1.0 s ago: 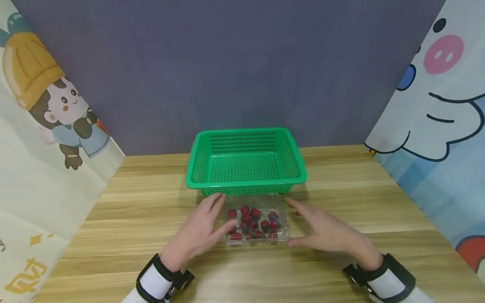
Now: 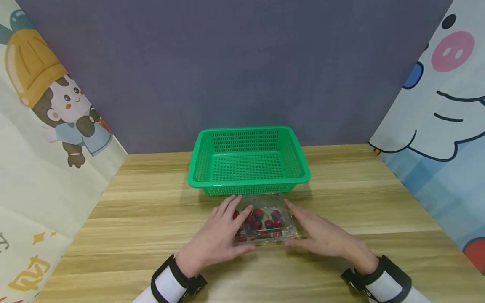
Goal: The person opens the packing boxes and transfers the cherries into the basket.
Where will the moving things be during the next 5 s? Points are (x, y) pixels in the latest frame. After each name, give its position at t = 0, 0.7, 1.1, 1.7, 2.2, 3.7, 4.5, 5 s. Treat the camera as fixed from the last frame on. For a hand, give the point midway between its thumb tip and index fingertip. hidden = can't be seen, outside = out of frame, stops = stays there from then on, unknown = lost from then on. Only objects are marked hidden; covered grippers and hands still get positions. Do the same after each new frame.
clear plastic clamshell box: (264, 220) (266, 221) (265, 220) (265, 220) (266, 220) (263, 219) (265, 229) (260, 231)
left hand: (255, 229) (257, 230) (258, 231) (259, 230) (262, 230) (263, 228) (262, 216) (238, 198)
right hand: (288, 221) (288, 220) (287, 218) (287, 218) (284, 219) (289, 208) (292, 214) (293, 210)

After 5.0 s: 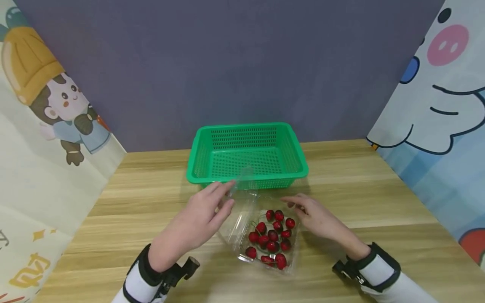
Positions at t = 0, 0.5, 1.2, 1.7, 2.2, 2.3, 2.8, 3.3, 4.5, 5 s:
clear plastic clamshell box: (259, 226) (258, 228) (252, 232) (251, 235) (249, 235) stops
left hand: (237, 193) (215, 201) (198, 230) (198, 228) (208, 236) (208, 236) (209, 237) (218, 225) (240, 229) (252, 234)
right hand: (292, 205) (291, 204) (289, 203) (286, 202) (282, 201) (282, 201) (272, 214) (260, 237) (253, 241) (257, 240)

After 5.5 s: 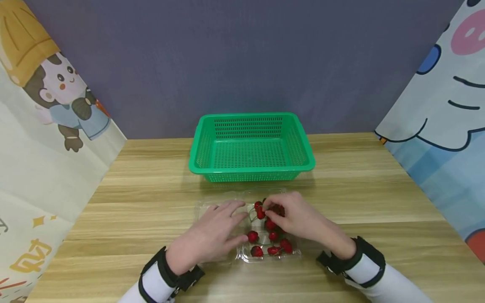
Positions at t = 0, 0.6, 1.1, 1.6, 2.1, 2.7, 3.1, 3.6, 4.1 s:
clear plastic clamshell box: (249, 228) (246, 220) stops
pair of red cherries: (264, 214) (272, 198) (276, 183) (280, 166) (284, 157) (287, 162) hidden hidden hidden
pair of red cherries: (255, 244) (255, 244) (255, 244) (255, 244) (255, 244) (255, 244) (254, 236) (254, 234) (253, 226)
left hand: (250, 229) (246, 220) (251, 227) (253, 228) (253, 233) (248, 234) (251, 233) (255, 227) (256, 221)
right hand: (267, 216) (276, 194) (282, 174) (290, 159) (294, 153) (294, 158) stops

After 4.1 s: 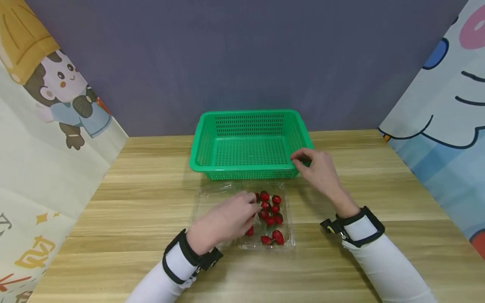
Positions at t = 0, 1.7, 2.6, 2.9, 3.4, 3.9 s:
pair of red cherries: (249, 229) (251, 187) (234, 162) (228, 160) (221, 159) (218, 161)
pair of red cherries: (274, 220) (274, 220) (276, 225) (276, 226) (274, 222) (270, 209)
left hand: (257, 220) (252, 184) (233, 160) (226, 157) (220, 157) (217, 157)

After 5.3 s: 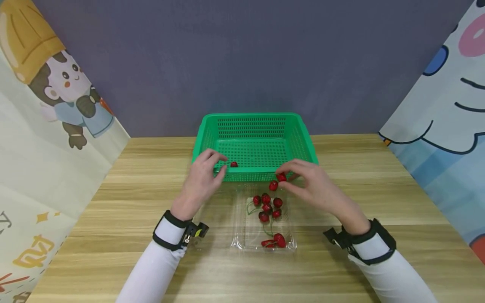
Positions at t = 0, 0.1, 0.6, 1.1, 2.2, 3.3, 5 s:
pair of red cherries: (277, 182) (277, 179) (283, 168) (289, 158) (296, 161) hidden hidden
pair of red cherries: (270, 215) (270, 215) (270, 215) (270, 215) (270, 215) (270, 217) (267, 186)
left hand: (227, 164) (228, 165) (243, 178) (256, 200) (266, 223) (267, 228) (266, 193)
right hand: (281, 182) (281, 179) (287, 166) (295, 156) (299, 157) (299, 160) unknown

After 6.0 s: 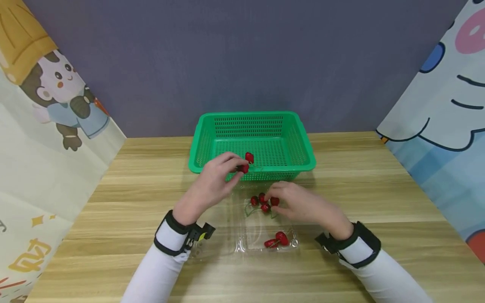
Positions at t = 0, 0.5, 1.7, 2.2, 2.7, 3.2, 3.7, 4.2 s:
pair of red cherries: (246, 163) (232, 154) hidden (217, 164) stops
pair of red cherries: (260, 205) (260, 205) (262, 206) (263, 201) (260, 194) (267, 174) (282, 156) (288, 154)
left hand: (247, 170) (233, 158) (221, 157) (229, 158) (234, 159) (234, 162) (260, 191) (280, 228)
right hand: (270, 208) (266, 215) (268, 217) (267, 208) (267, 199) (273, 180) (287, 161) (292, 158)

